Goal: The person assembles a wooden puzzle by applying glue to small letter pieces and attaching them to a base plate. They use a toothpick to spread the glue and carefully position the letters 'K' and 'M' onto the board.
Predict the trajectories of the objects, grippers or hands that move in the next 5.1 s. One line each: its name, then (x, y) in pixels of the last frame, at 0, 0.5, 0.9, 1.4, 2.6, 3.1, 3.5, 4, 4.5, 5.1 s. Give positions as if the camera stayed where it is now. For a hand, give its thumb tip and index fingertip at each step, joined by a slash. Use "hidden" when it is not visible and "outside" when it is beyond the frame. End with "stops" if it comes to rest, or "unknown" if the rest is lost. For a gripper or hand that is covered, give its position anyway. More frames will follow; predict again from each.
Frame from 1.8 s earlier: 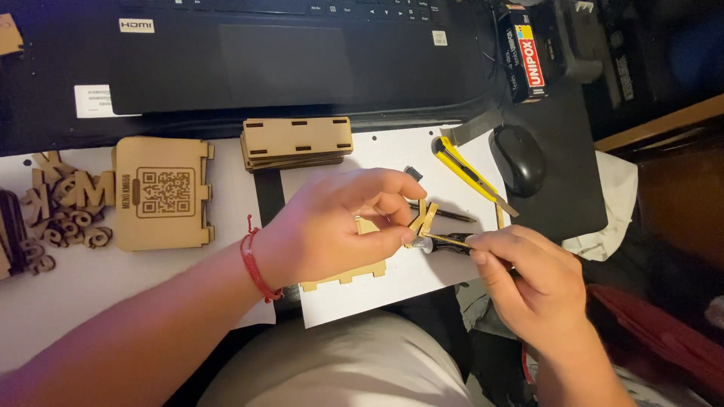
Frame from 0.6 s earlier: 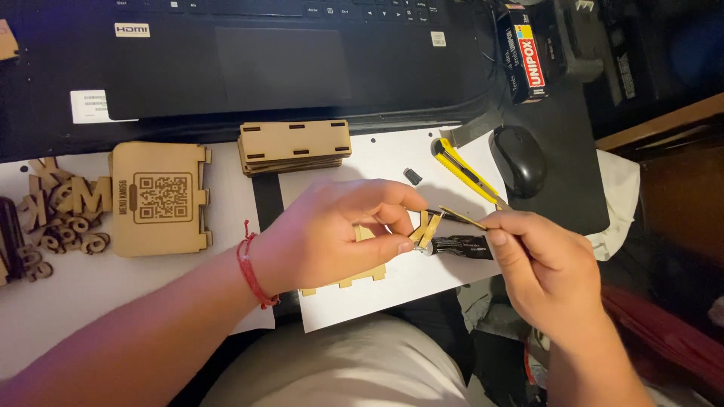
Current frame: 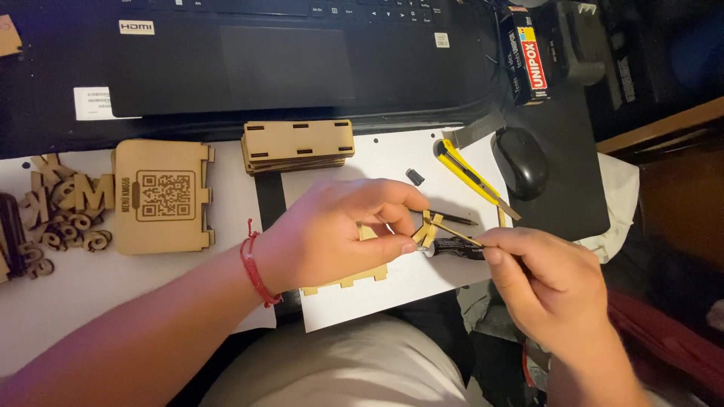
wooden letter K: (428, 230) (427, 227) (427, 219) (425, 216) (421, 219) (417, 220) (417, 223) (419, 230) (412, 239) (404, 231)
thin wooden glue stick: (458, 234) (454, 231) (455, 230) (450, 236) (447, 233) (439, 248) (438, 248) (448, 251) (422, 233) (416, 245)
left hand: (407, 242)/(421, 207) (410, 240)/(418, 207) (416, 238)/(413, 208) (412, 221)/(405, 212) (409, 221)/(401, 218) (404, 212)/(408, 211) (403, 214)/(407, 211) (406, 222)/(405, 219) (398, 227)/(398, 220) (394, 216)/(390, 210)
right hand: (494, 252)/(484, 241) (487, 250)/(477, 241) (486, 248)/(474, 237) (476, 250)/(465, 238) (474, 245)/(461, 236) (472, 257)/(460, 247) (468, 258)/(455, 246) (485, 264)/(467, 255) (434, 250)/(429, 244) (426, 266)/(420, 265)

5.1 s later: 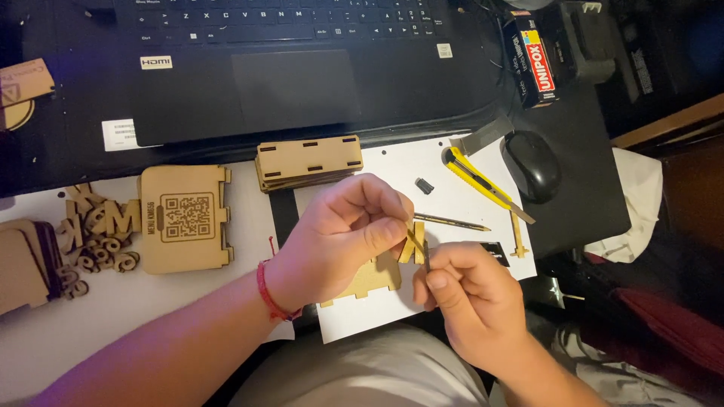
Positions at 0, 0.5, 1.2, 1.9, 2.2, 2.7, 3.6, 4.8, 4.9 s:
wooden letter K: (413, 243) (424, 248) (429, 264) (440, 258) (441, 271) (442, 279) stops
thin wooden glue stick: (427, 256) (482, 210) (449, 197) (502, 208) (467, 271) (467, 263) (476, 267) (475, 279) (477, 271)
left hand: (403, 228)/(398, 223) (410, 236)/(411, 229) (420, 249)/(425, 245) (427, 280)/(435, 237) (425, 293)/(440, 249) (428, 301)/(443, 257) stops
right hand: (437, 276)/(431, 275) (486, 254)/(488, 252) (425, 284)/(442, 240) (505, 272)/(492, 252) (506, 276)/(492, 269) (514, 254)/(492, 254) (531, 269)/(509, 261) (525, 282)/(502, 273) (529, 281)/(510, 271)

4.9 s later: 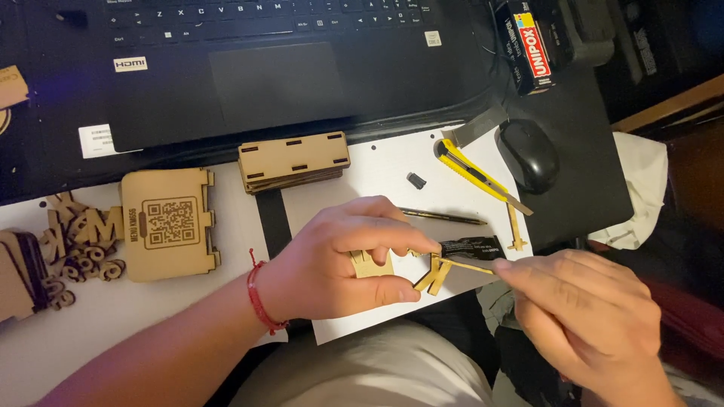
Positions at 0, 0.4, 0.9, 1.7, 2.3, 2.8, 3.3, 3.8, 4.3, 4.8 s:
wooden letter K: (434, 274) (433, 271) (432, 271) (432, 276) (434, 269) (420, 249) (294, 244) (338, 267) (332, 263) (332, 261)
thin wooden glue stick: (468, 267) (474, 272) (464, 294) (471, 274) (481, 267) (472, 308) (534, 284) (574, 268) (547, 280) (538, 275)
left hand: (420, 298)/(434, 250) (418, 297)/(430, 246) (416, 298)/(428, 248) (416, 300)/(430, 250) (417, 297)/(429, 247) (408, 270)/(413, 227) (297, 269)/(263, 231) (339, 282)/(322, 270) (342, 283)/(328, 255) (337, 281)/(329, 249)
right hand: (523, 275)/(503, 266) (528, 279)/(511, 270) (524, 297)/(503, 295) (525, 279)/(507, 273) (534, 278)/(517, 272) (518, 311)/(503, 303) (617, 263)/(621, 279) (581, 289)/(576, 273) (558, 305)/(556, 284) (549, 297)/(548, 278)

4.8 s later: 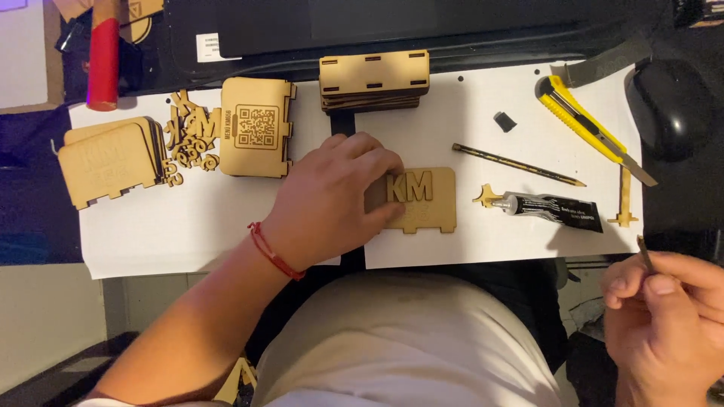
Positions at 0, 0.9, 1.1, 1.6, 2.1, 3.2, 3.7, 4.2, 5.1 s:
wooden letter K: (396, 188) (395, 177) (394, 176) (393, 171) stops
thin wooden glue stick: (646, 256) (424, 265) (423, 258) (411, 267) (409, 271) (434, 262) (417, 253) (405, 258) (532, 251)
left hand: (398, 209)/(395, 175) (387, 196)/(387, 163) (385, 195)/(386, 161) (380, 184)/(384, 158) (383, 182)/(386, 155) (365, 189)/(383, 157) (370, 180)/(385, 169) (369, 181)/(381, 170) (379, 193)/(390, 160)
right hand: (656, 284)/(661, 261) (450, 242)/(443, 256) (447, 232)/(442, 249) (448, 239)/(436, 248) (442, 240)/(435, 253) (452, 228)/(454, 247) (438, 220)/(436, 241) (435, 228)/(430, 246) (531, 248)/(527, 244)

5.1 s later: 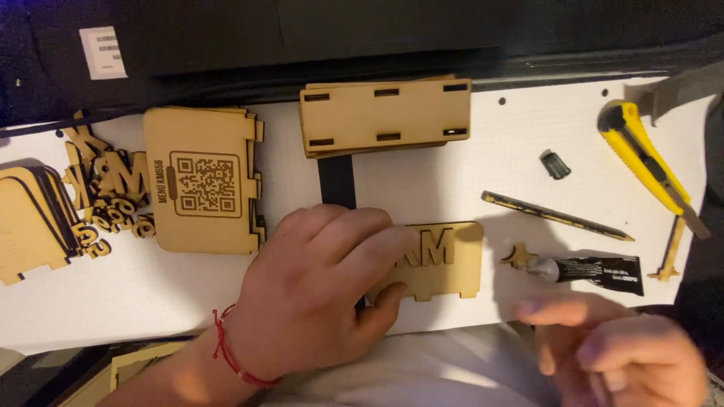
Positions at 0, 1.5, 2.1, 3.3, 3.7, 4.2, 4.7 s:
thin wooden glue stick: (600, 388) (629, 231) (639, 232) hidden hidden (570, 311) (566, 287)
black glue tube: (590, 271) (583, 271) (591, 262) (593, 211) (607, 255) stops
left hand: (393, 281)/(411, 243) (513, 298)/(522, 298) (529, 279)/(516, 269) (283, 333)/(292, 333) (143, 259)/(143, 233) (148, 261)/(159, 264) (268, 316)/(278, 325)
right hand: (605, 397)/(586, 361) (577, 292)/(591, 264) (602, 284)/(602, 266) (628, 250)/(631, 229) (629, 330)/(625, 310) (594, 343)/(601, 344) (583, 315)/(591, 325)

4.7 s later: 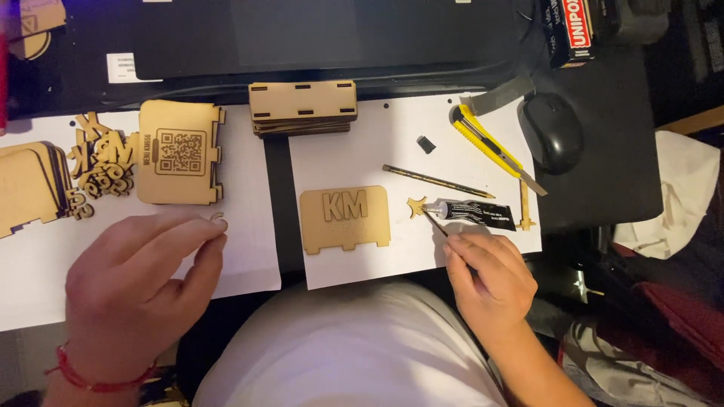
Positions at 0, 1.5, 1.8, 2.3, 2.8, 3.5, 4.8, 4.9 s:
thin wooden glue stick: (436, 224) (429, 221) (430, 226) (468, 228) (498, 258) (495, 273) (510, 233) (505, 229)
small wooden numeral: (216, 218) hidden hidden hidden (422, 234) (427, 259) (377, 241) (366, 238)
left hand: (212, 228)/(219, 227) (397, 216)/(397, 215) (396, 219)/(398, 212) (405, 215)/(390, 224) (423, 243)/(427, 235) (415, 265)/(420, 253) (368, 245)/(368, 245) (355, 244)/(356, 238)
right hand: (450, 243)/(454, 246) (447, 237)/(448, 233) (448, 235)/(447, 230) (493, 247)/(481, 241) (523, 269)/(507, 265) (521, 287)/(507, 277) (532, 249)/(531, 247) (533, 246)/(537, 244)

